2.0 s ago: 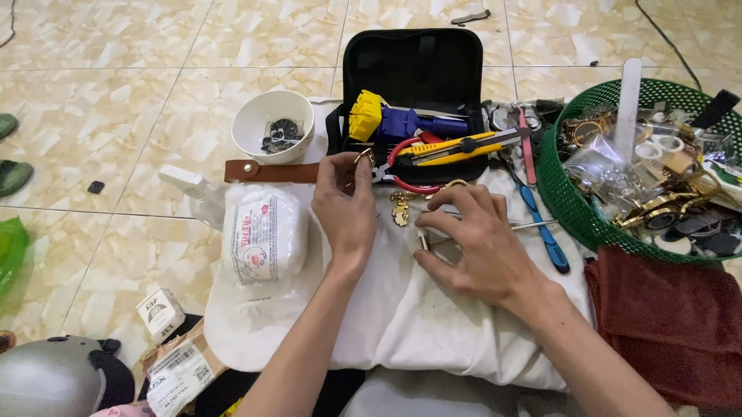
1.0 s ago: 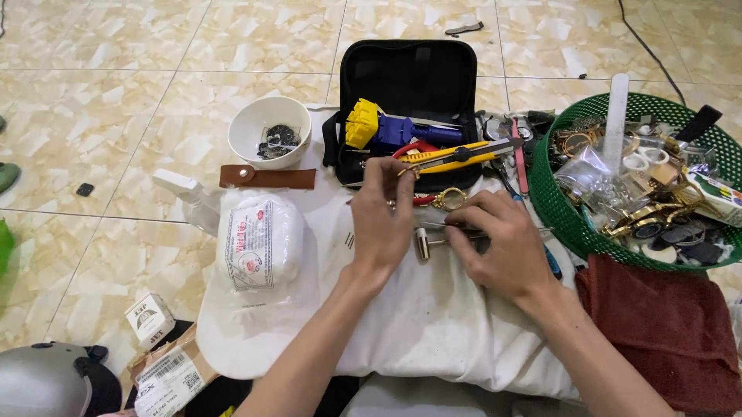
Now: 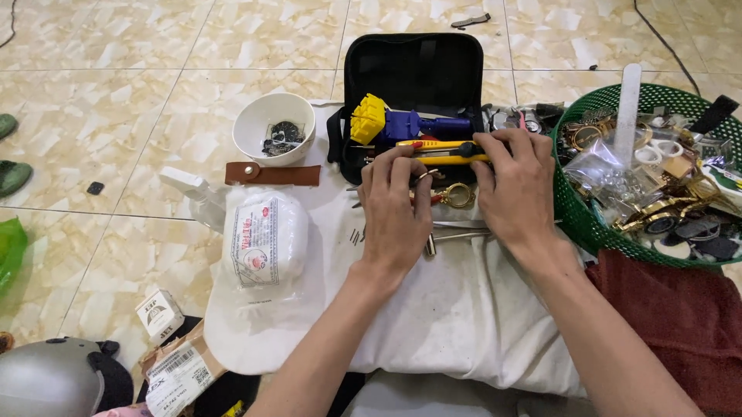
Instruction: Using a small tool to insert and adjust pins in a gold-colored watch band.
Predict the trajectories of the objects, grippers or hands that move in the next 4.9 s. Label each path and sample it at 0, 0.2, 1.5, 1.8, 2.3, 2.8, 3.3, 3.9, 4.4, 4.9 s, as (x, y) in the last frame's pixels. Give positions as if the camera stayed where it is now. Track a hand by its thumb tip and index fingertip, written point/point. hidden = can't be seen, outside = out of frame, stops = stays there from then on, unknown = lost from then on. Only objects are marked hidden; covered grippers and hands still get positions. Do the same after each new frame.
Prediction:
gold watch band piece: (428, 175) (427, 176) (433, 190) (433, 189) (433, 187) (436, 190) (434, 187) (415, 169) (432, 184) (432, 185)
yellow utility knife: (454, 152) (453, 148) (435, 142) stops
left hand: (430, 178)/(425, 172) (426, 179)/(423, 172) (433, 193)/(431, 189) (433, 191)/(431, 186) (437, 187)/(438, 182) (441, 192)/(440, 185) (436, 191)/(433, 184) (412, 177)/(408, 166) (434, 188)/(430, 181) (436, 189)/(435, 181)
right hand: (474, 161)/(474, 136) (472, 152)/(468, 133) (487, 168)/(464, 163) (499, 183)/(471, 177) (478, 230)/(469, 217) (478, 196)/(481, 183) (457, 209)/(456, 182) (487, 224)/(484, 208) (451, 217)/(449, 203) (466, 206)/(476, 192)

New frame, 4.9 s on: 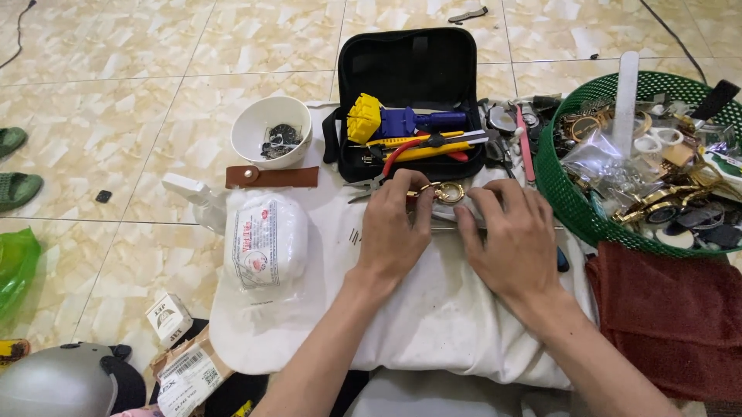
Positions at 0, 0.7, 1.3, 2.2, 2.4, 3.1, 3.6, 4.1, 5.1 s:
gold watch band piece: (424, 188) (426, 190) (426, 191) (426, 191) (426, 191) (425, 193) (415, 186) (368, 167) (415, 187)
red-handled pliers: (392, 170) (392, 170) (392, 170) (392, 170) (392, 170) (392, 170) (392, 170) (392, 170) (405, 181)
left hand: (429, 192)/(427, 184) (431, 195)/(427, 188) (430, 194)/(428, 189) (431, 194)/(430, 189) (432, 194)/(428, 189) (429, 195)/(427, 190) (420, 190)/(416, 180) (368, 173)/(364, 167) (416, 190)/(414, 183)
right hand: (461, 207)/(470, 193) (458, 212)/(470, 196) (457, 214)/(473, 197) (454, 212)/(472, 196) (454, 213)/(476, 195) (454, 217)/(470, 200) (453, 212)/(471, 197) (451, 205)/(461, 195) (437, 186)/(436, 167)

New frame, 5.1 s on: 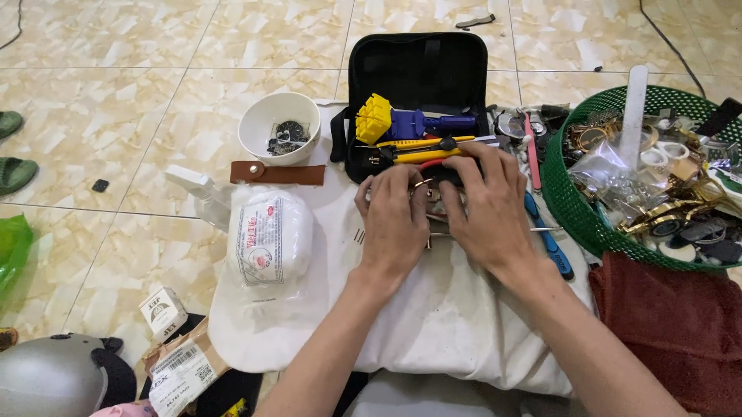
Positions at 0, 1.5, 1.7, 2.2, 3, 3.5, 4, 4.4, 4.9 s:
yellow utility knife: (439, 148) (440, 153) (440, 154) (465, 122) (460, 118) (456, 112) (462, 103) stops
blue link remover tool: (424, 124) (424, 124) (424, 124) (424, 124) (424, 124) (424, 124) (432, 109) (431, 110) (438, 112)
left hand: (423, 187)/(421, 179) (412, 192)/(412, 185) (411, 192)/(411, 187) (413, 193)/(413, 189) (420, 197)/(420, 191) (418, 195)/(418, 190) (419, 194)/(419, 190) (417, 194)/(417, 189) (408, 194)/(410, 189)
right hand: (445, 183)/(445, 164) (460, 170)/(458, 145) (464, 168)/(460, 144) (490, 137)/(487, 126) (486, 128)/(478, 118) (443, 154)/(437, 147) (446, 148)/(450, 122) (435, 155)/(447, 124) (400, 160)/(396, 150)

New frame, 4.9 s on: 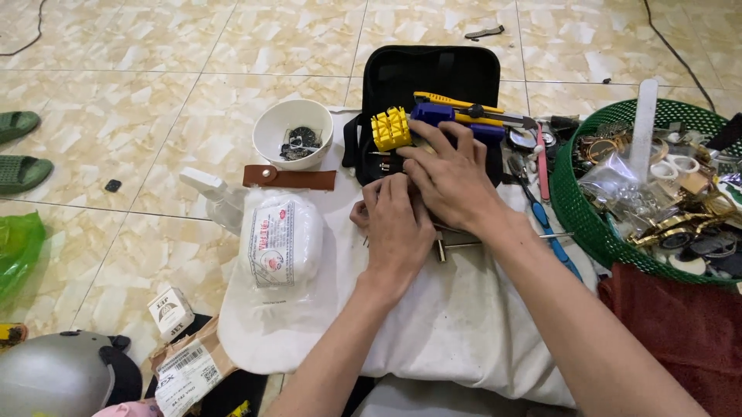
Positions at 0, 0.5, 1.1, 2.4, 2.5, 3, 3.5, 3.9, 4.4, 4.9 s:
gold watch band piece: hidden hidden hidden (436, 186) (437, 182) (437, 181) (445, 178) (443, 186) (450, 185) (453, 192)
thin metal pin punch: hidden hidden (401, 175) (449, 192) (446, 195) (451, 192) (451, 190) (450, 190) (471, 186) (478, 185)
left hand: (416, 200)/(418, 195) (419, 202)/(419, 196) (414, 200)/(411, 192) (442, 195)/(437, 178) (437, 193)/(436, 176) (423, 179)/(426, 171) (435, 182)/(431, 167) (434, 185)/(428, 172) (449, 195)/(444, 182) (458, 202)/(456, 190)
right hand: (409, 166)/(404, 156) (410, 160)/(410, 147) (412, 176)/(414, 174) (455, 200)/(448, 186) (451, 203)/(442, 188) (460, 195)/(449, 192) (460, 194)/(449, 191) (459, 196)/(449, 192) (473, 190)/(467, 176) (482, 173)/(483, 179)

